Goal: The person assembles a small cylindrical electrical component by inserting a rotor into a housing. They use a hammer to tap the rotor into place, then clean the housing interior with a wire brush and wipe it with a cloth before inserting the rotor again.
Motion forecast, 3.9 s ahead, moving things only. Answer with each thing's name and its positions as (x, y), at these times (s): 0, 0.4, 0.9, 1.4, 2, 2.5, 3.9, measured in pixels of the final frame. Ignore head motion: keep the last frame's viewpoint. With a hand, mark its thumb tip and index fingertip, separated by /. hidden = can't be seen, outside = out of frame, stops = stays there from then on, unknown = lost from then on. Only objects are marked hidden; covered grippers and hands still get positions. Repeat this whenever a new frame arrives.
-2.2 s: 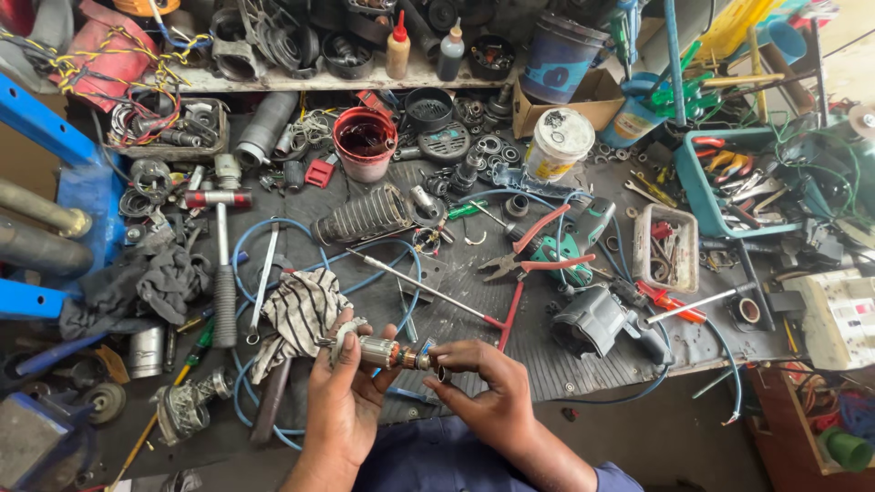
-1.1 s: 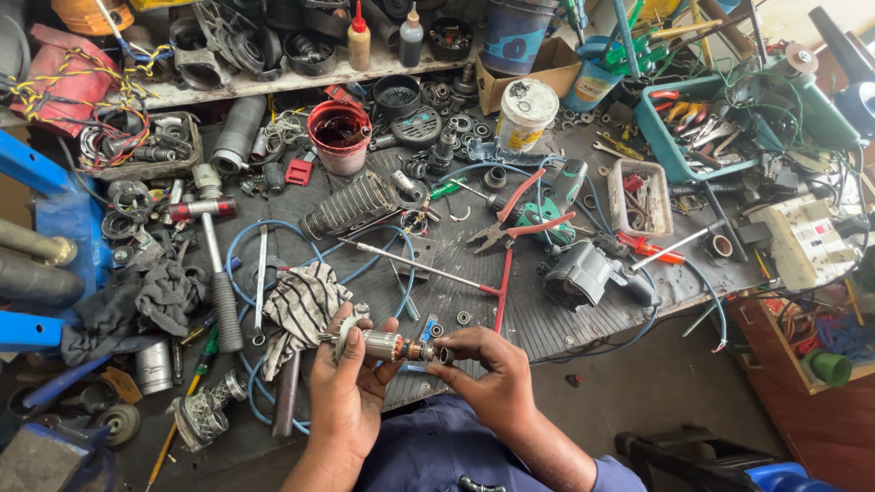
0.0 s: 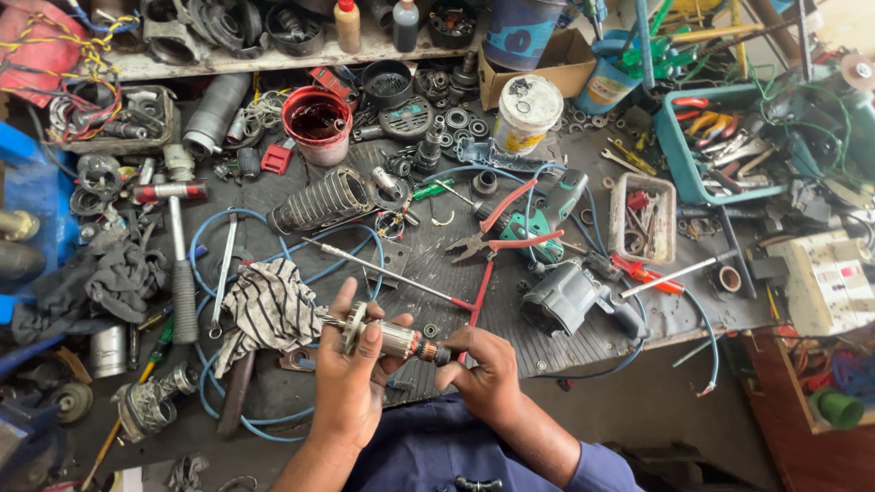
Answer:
motor rotor with fan and copper windings: (395, 340) (434, 344) (453, 335) (456, 313) (503, 295) (482, 312) (470, 324)
steel ball bearing: hidden hidden hidden hidden (421, 329) (435, 305) (441, 327)
small dark bearing: (443, 357) (480, 354) (495, 342) hidden hidden hidden hidden
left hand: (375, 327)/(354, 284) (422, 340)/(375, 285) (445, 332)/(391, 279) (453, 305)/(396, 255) (436, 337)/(429, 314) (449, 315)/(445, 297) (465, 333)/(448, 310)
right hand: (431, 385)/(448, 349) (460, 373)/(488, 324) (492, 354)/(505, 334) (485, 362)/(510, 283) (487, 311)/(487, 298) (475, 330)/(475, 315) (469, 345)/(466, 322)

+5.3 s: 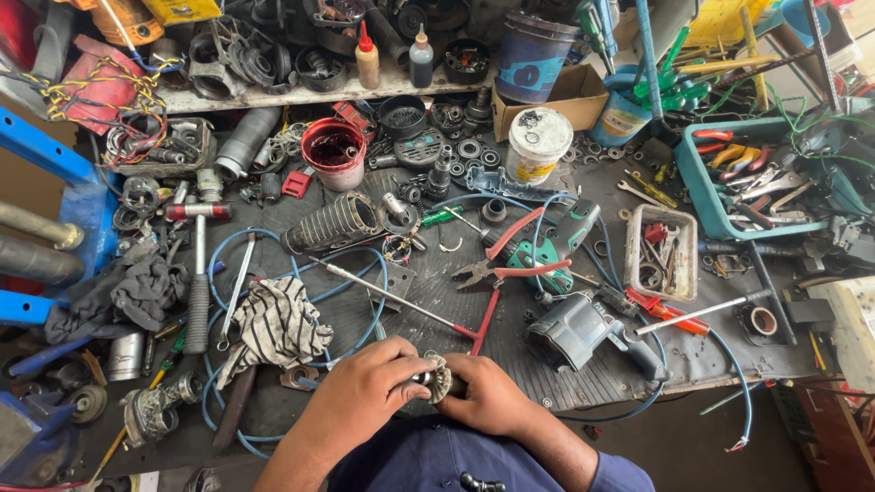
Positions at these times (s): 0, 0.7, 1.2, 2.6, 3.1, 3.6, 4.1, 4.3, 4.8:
motor rotor with fan and copper windings: (442, 379) (440, 371) (380, 345) (179, 452) (165, 407) (69, 430) (73, 444) (68, 429) outside
steel ball bearing: (425, 377) (419, 366) (331, 369) hidden hidden hidden hidden hidden (63, 405)
left hand: (428, 399)/(431, 364) (419, 374)/(420, 355) (322, 377)/(323, 366) (177, 480)/(184, 452) (170, 445)/(196, 402) (103, 443)/(93, 399) (120, 414)/(102, 378) (114, 396)/(91, 356) (60, 406)/(41, 368)
right hand: (436, 401)/(430, 374) (436, 393)/(428, 367) (401, 347)/(399, 321) (218, 438)/(212, 419) (376, 347)/(384, 330) (237, 359)/(236, 334) (213, 212)/(216, 195) (191, 161)/(194, 139) (188, 169)/(198, 140)

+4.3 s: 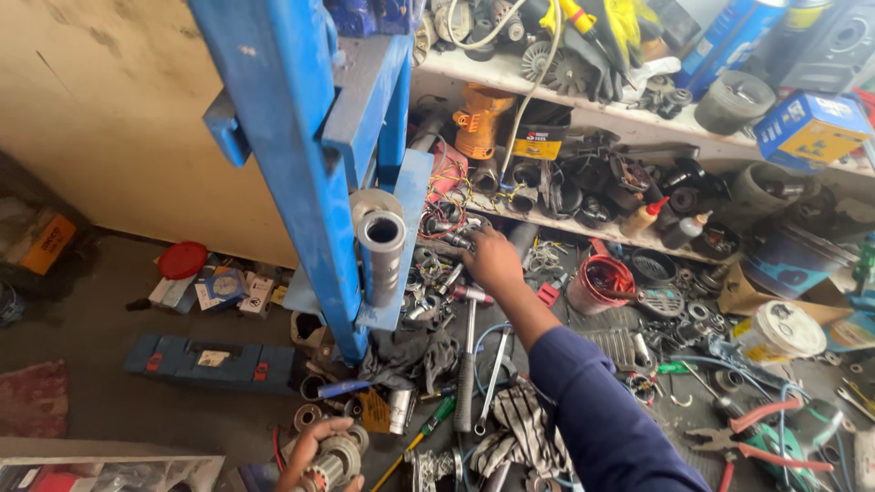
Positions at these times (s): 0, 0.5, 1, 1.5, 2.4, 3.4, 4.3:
motor rotor with fan and copper windings: (330, 467) (298, 469) (262, 467) (288, 479) (306, 428) (303, 438) (301, 438)
chrome socket: hidden hidden (464, 248) (398, 469) (363, 441) hidden hidden
steel ball bearing: hidden (351, 446) (329, 451) (358, 469) hidden hidden hidden
left hand: (372, 448)/(357, 400) (352, 446)/(337, 402) (301, 447)/(301, 409) (329, 468)/(334, 427) (342, 429)/(339, 421) (342, 439)/(340, 429) (329, 444)/(337, 430)
right hand: (460, 249)/(467, 232) (447, 253)/(463, 232) (452, 254)/(465, 236) outside/(390, 453) (328, 456)/(335, 427) (322, 477)/(333, 441) (330, 461)/(334, 440)

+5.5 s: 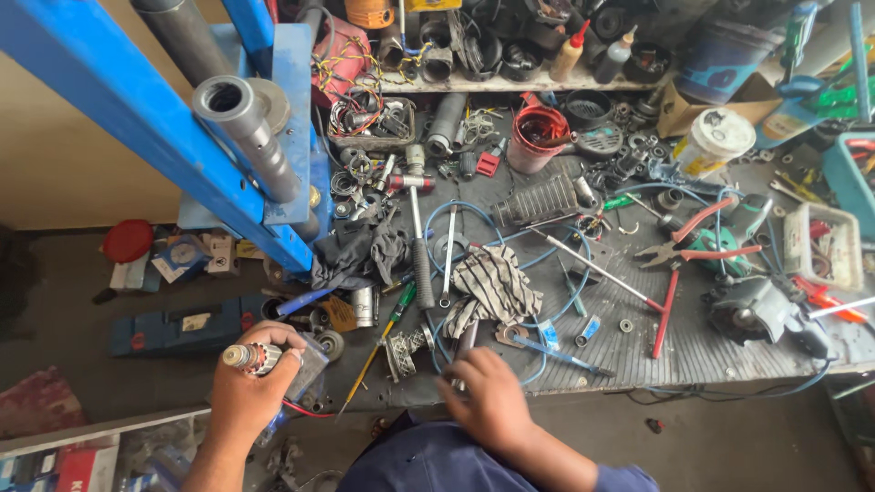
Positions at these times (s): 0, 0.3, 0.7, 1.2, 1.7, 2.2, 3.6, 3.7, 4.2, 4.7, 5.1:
motor rotor with fan and copper windings: (260, 358) (267, 358) (274, 354) (287, 344) (297, 338) stops
hammer with red head and dark handle: (468, 338) (468, 351) (514, 337) (518, 286) (341, 323) (308, 309) (320, 321) (318, 333) (309, 319) (299, 309) (306, 324)
left hand: (296, 355)/(298, 350) (301, 354)/(303, 349) (304, 352)/(305, 346) (313, 344)/(314, 339) (321, 344)/(319, 337) stops
right hand: (439, 386)/(449, 374) (454, 377)/(489, 335) (516, 314)/(502, 316) (489, 320)/(502, 318) (367, 355)/(337, 299) (333, 346)/(294, 285) (314, 361)/(277, 304) (347, 363)/(307, 304) (348, 359)/(304, 301) (331, 362)/(281, 292) (350, 377)/(292, 314)

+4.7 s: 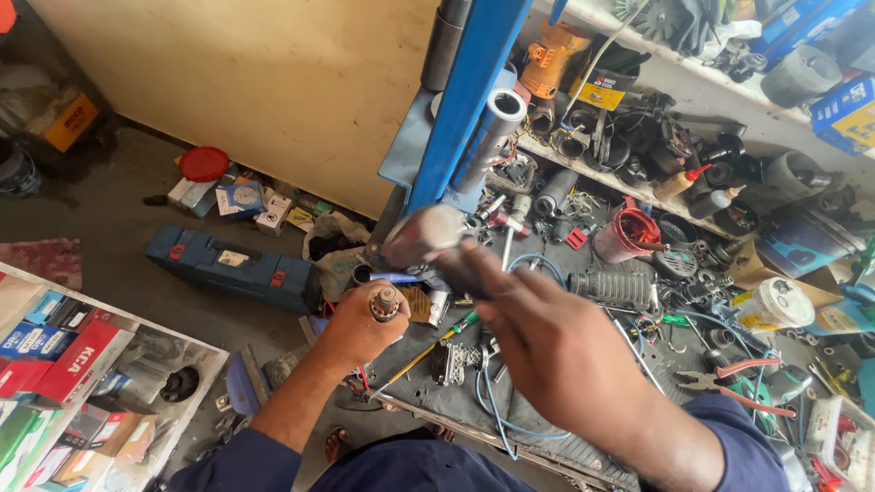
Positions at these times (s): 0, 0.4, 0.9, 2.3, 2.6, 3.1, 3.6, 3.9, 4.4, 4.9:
motor rotor with fan and copper windings: (384, 303) (385, 306) (385, 304) (521, 378) (560, 391) (489, 371) (431, 309) (401, 286) (449, 324) (561, 416)
hammer with red head and dark handle: (465, 273) (459, 288) (504, 273) (554, 325) (545, 336) stops
chrome socket: hidden hidden hidden (386, 320) (386, 320) (341, 345) (289, 373) (259, 383) (355, 370) (480, 290)
left hand: (401, 316)/(400, 315) (404, 316)/(401, 312) (402, 317)/(401, 314) (523, 407)/(516, 362) (582, 411)/(573, 355) (436, 367)/(405, 312) (321, 364)/(292, 352) (296, 377)/(269, 367) (370, 382)/(350, 337) (480, 301)/(487, 272)
right hand: (490, 321)/(482, 252) (492, 341)/(477, 271) (524, 323)/(531, 251) (543, 393)/(551, 350) (523, 414)/(523, 388) (480, 389)/(481, 355) (403, 326)/(409, 304) (384, 312)/(394, 278) (432, 344)/(439, 313) (564, 429)/(548, 411)

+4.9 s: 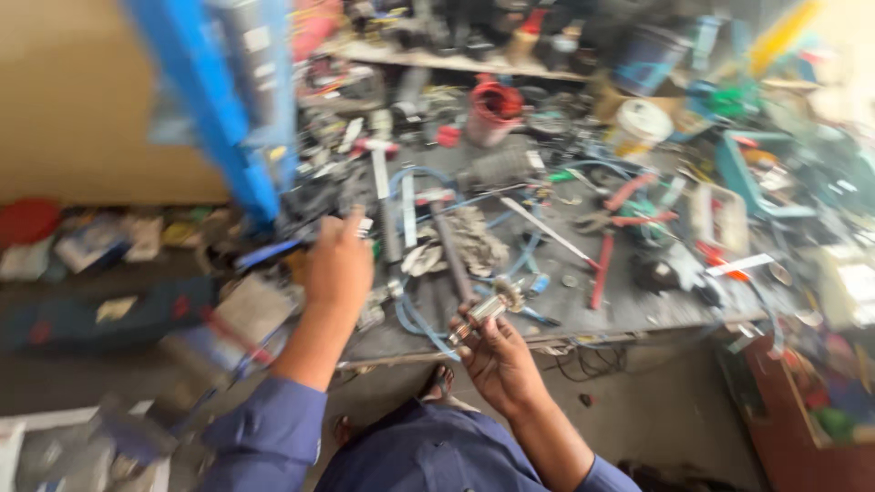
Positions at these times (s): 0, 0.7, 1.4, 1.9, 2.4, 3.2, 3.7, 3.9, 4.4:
motor rotor with fan and copper windings: (487, 309) (596, 307) (620, 273) (633, 263) (629, 263) (636, 274) (643, 274) (637, 274) (617, 279)
small dark bearing: hidden hidden (576, 289) (607, 284) (613, 295) (610, 297) (611, 293) (615, 288) (592, 289)
left hand: (368, 239)/(362, 207) (560, 324)/(556, 308) (576, 294)/(571, 283) (605, 292)/(606, 277) (609, 297)/(613, 290) (607, 296)/(602, 292) (617, 289)/(604, 296) (608, 281)/(600, 302) (601, 311)/(578, 273)
right hand: (492, 319)/(475, 310) (600, 312)/(580, 305) (628, 278)/(600, 275) (640, 269)/(609, 261) (641, 271)/(607, 269) (649, 285)/(614, 268) (650, 288)/(624, 267) (641, 291)/(621, 268) (614, 294)/(603, 272)

